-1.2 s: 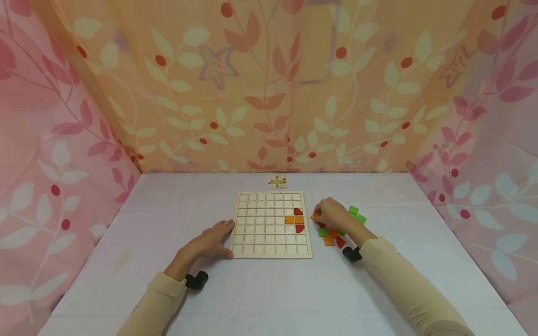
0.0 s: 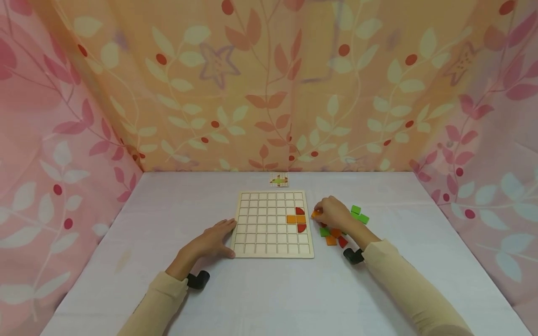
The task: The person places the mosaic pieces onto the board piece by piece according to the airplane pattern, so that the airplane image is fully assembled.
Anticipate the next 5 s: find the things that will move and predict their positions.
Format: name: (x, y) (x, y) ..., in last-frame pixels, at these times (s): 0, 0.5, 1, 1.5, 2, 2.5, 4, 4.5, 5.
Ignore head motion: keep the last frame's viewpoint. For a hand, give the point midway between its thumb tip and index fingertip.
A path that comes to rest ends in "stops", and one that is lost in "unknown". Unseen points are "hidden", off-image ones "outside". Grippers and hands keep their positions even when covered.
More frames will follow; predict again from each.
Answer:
orange square tile: (317, 215) (312, 216) (303, 219) (296, 222) (292, 225) stops
right hand: (314, 217) (308, 219) (301, 222) (292, 227) (289, 229) (289, 230) (319, 210) (338, 204) (348, 206)

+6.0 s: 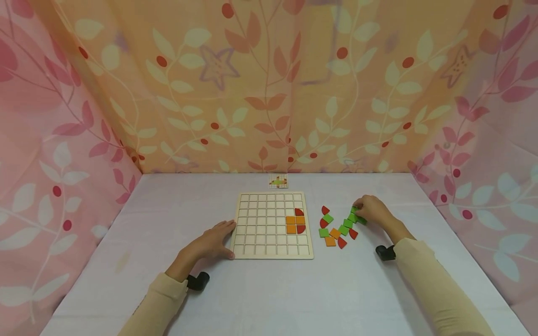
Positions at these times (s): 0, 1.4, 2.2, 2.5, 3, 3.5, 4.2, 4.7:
green square tile: (355, 211) (352, 209) (327, 207) (318, 208) (302, 212) (289, 215) (281, 220) (280, 221)
right hand: (355, 211) (352, 210) (326, 209) (316, 211) (300, 214) (286, 217) (278, 222) (278, 222)

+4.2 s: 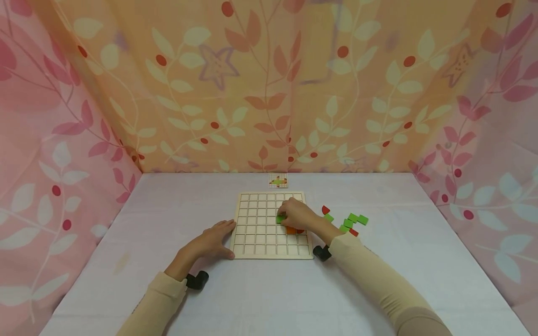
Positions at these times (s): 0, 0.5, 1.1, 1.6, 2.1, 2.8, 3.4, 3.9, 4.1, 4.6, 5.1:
right hand: (278, 222) (278, 222) (292, 218) (318, 213) (342, 212) (360, 219) stops

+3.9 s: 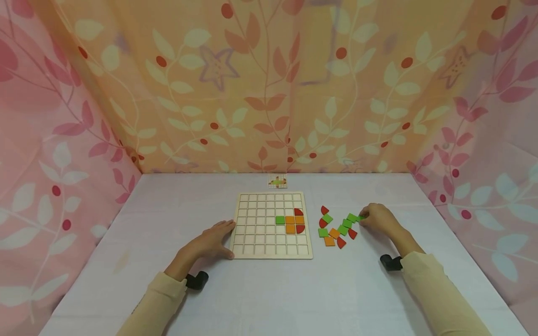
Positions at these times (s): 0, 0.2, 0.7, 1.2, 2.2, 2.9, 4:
green square tile: (360, 218) (359, 218) (359, 218) (359, 217) (344, 207) (324, 209) (292, 217)
right hand: (361, 222) (361, 222) (361, 221) (361, 221) (342, 211) (323, 212) (288, 221)

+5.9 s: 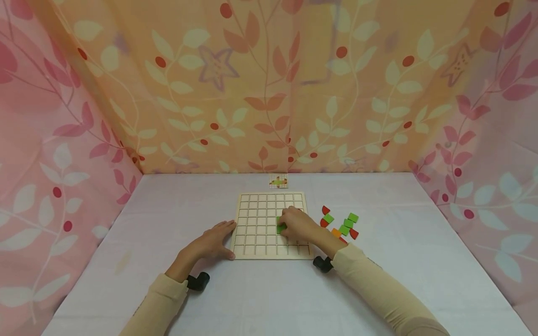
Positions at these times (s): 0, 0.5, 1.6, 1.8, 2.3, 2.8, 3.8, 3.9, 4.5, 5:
right hand: (278, 232) (288, 224) (341, 215) (348, 217) (355, 221) (356, 223) (355, 223) (355, 223) (355, 222) (350, 219)

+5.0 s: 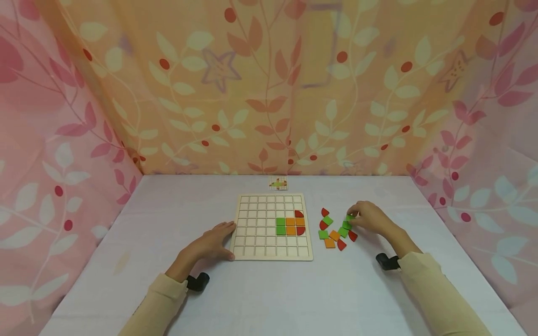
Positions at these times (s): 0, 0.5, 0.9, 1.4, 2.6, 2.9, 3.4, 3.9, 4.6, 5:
green square tile: (350, 218) (340, 213) (330, 210) (315, 208) (280, 214) (273, 217) (270, 220) stops
right hand: (349, 221) (338, 216) (328, 214) (311, 212) (276, 218) (270, 221) (267, 224) (270, 222) (299, 215) (312, 218)

